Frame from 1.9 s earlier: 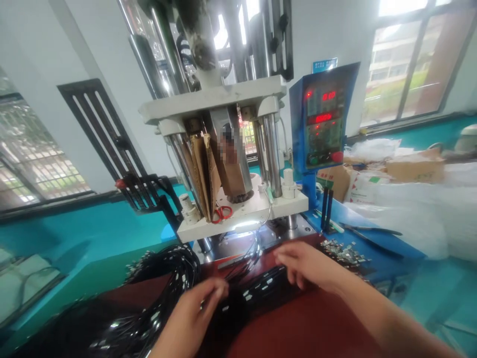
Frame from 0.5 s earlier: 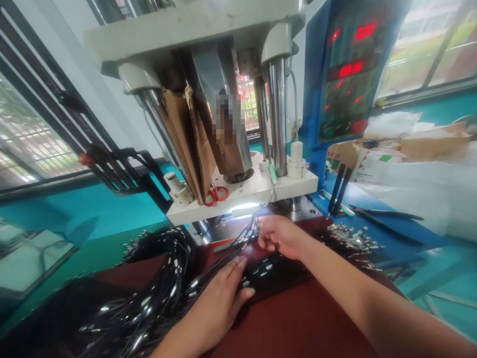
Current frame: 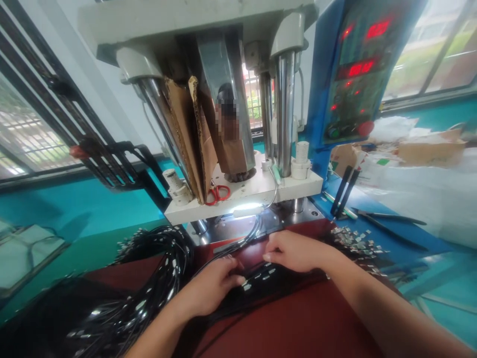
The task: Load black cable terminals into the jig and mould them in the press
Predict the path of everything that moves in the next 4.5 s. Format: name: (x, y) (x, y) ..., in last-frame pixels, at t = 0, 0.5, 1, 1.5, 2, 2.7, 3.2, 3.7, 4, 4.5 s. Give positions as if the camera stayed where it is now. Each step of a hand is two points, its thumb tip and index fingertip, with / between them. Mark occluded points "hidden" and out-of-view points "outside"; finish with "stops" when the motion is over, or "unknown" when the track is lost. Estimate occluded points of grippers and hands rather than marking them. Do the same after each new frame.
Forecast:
bunch of black cables with metal terminals: (255, 266) (250, 263) (249, 266) (250, 264) (250, 264) (248, 263) (245, 265) (247, 263) (246, 261) (249, 263)
left hand: (244, 276)/(245, 277) (237, 270)/(240, 271) (242, 279)/(243, 278) (241, 273)/(240, 277) (242, 277)/(240, 279) (241, 274)/(238, 283) (243, 278)/(241, 282) (242, 279)/(241, 284) (241, 274)/(243, 278) (242, 292)/(242, 285)
right hand: (267, 257)/(274, 266) (265, 261)/(264, 264) (264, 257)/(261, 260) (265, 259)/(265, 262) (265, 253)/(264, 256) (263, 253)/(260, 258) (260, 247)/(260, 254) (263, 254)/(264, 260) (263, 259)/(262, 258) (272, 254)/(264, 256)

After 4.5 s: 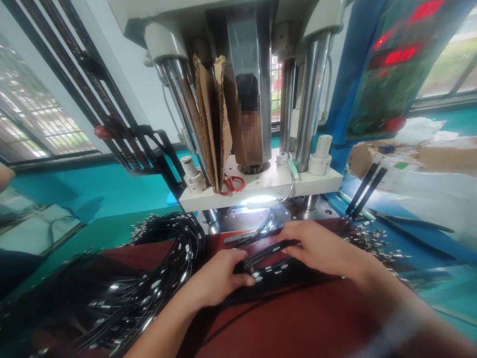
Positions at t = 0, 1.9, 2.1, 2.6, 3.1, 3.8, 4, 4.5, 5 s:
bunch of black cables with metal terminals: (262, 255) hidden hidden (271, 256) (278, 262) (278, 253) (282, 251) (289, 254) (293, 258)

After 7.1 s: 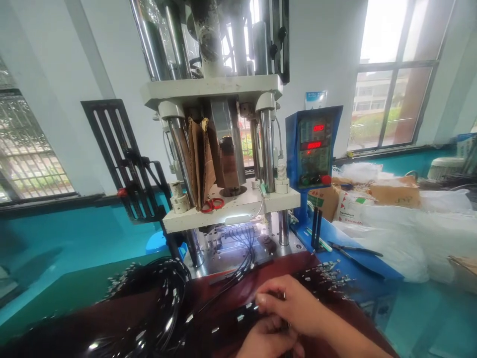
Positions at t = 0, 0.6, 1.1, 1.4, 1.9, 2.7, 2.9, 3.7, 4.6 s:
bunch of black cables with metal terminals: (279, 324) (265, 335) (267, 341) (281, 347) (282, 349) (275, 349) (274, 346) (277, 346) (272, 348)
long metal jig bar: (231, 275) (236, 276) (291, 273) (295, 299) (276, 290) (289, 305) stops
left hand: (296, 326)/(297, 338) (271, 320)/(268, 312) (270, 329)/(272, 321) (289, 339)/(289, 342) (294, 347)/(292, 341) (294, 336)/(293, 345) (295, 337)/(296, 351) (298, 340)/(300, 357) (284, 328)/(282, 327)
right hand: (259, 299)/(257, 307) (257, 273)/(257, 267) (308, 286)/(299, 288) (299, 310)/(291, 305) (285, 316)/(275, 300) (300, 305)/(288, 297) (298, 308)/(288, 296) (296, 308)/(284, 298) (301, 310)/(290, 300)

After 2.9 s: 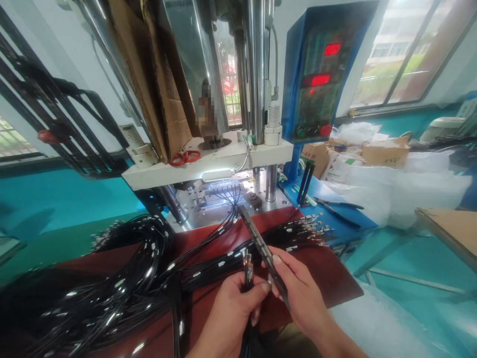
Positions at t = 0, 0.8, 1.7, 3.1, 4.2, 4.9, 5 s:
bunch of black cables with metal terminals: (248, 288) (251, 289) (247, 291) (242, 291) (244, 290) (237, 283) (239, 283)
long metal jig bar: (266, 255) (263, 254) (266, 254) (266, 257) (256, 259) (267, 260) (267, 260)
left hand: (269, 281)/(269, 291) (271, 284)/(272, 296) (259, 274)/(258, 273) (254, 273)/(254, 270) (265, 277)/(264, 280) (257, 265)/(253, 270) (259, 265)/(255, 276)
right hand: (275, 257)/(266, 247) (273, 258)/(263, 249) (278, 259)/(268, 250) (279, 262)/(269, 253) (272, 270)/(261, 256) (280, 265)/(269, 257) (279, 266)/(268, 257)

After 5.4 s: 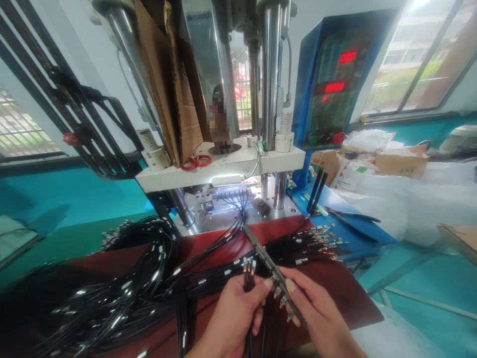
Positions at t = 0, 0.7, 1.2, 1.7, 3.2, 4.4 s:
bunch of black cables with metal terminals: (250, 293) (247, 293) (250, 297) (253, 296) (255, 302) (247, 304)
long metal jig bar: (274, 272) (281, 275) (281, 276) (277, 277) (275, 278) (274, 285)
left hand: (273, 278)/(269, 293) (246, 267)/(252, 263) (262, 270)/(262, 281) (269, 276)/(263, 284) (259, 270)/(255, 286) (248, 269)/(250, 289)
right hand: (289, 283)/(276, 267) (296, 280)/(284, 271) (293, 280)/(281, 271) (292, 283)/(278, 272) (289, 285)/(275, 275) (287, 288)/(271, 277)

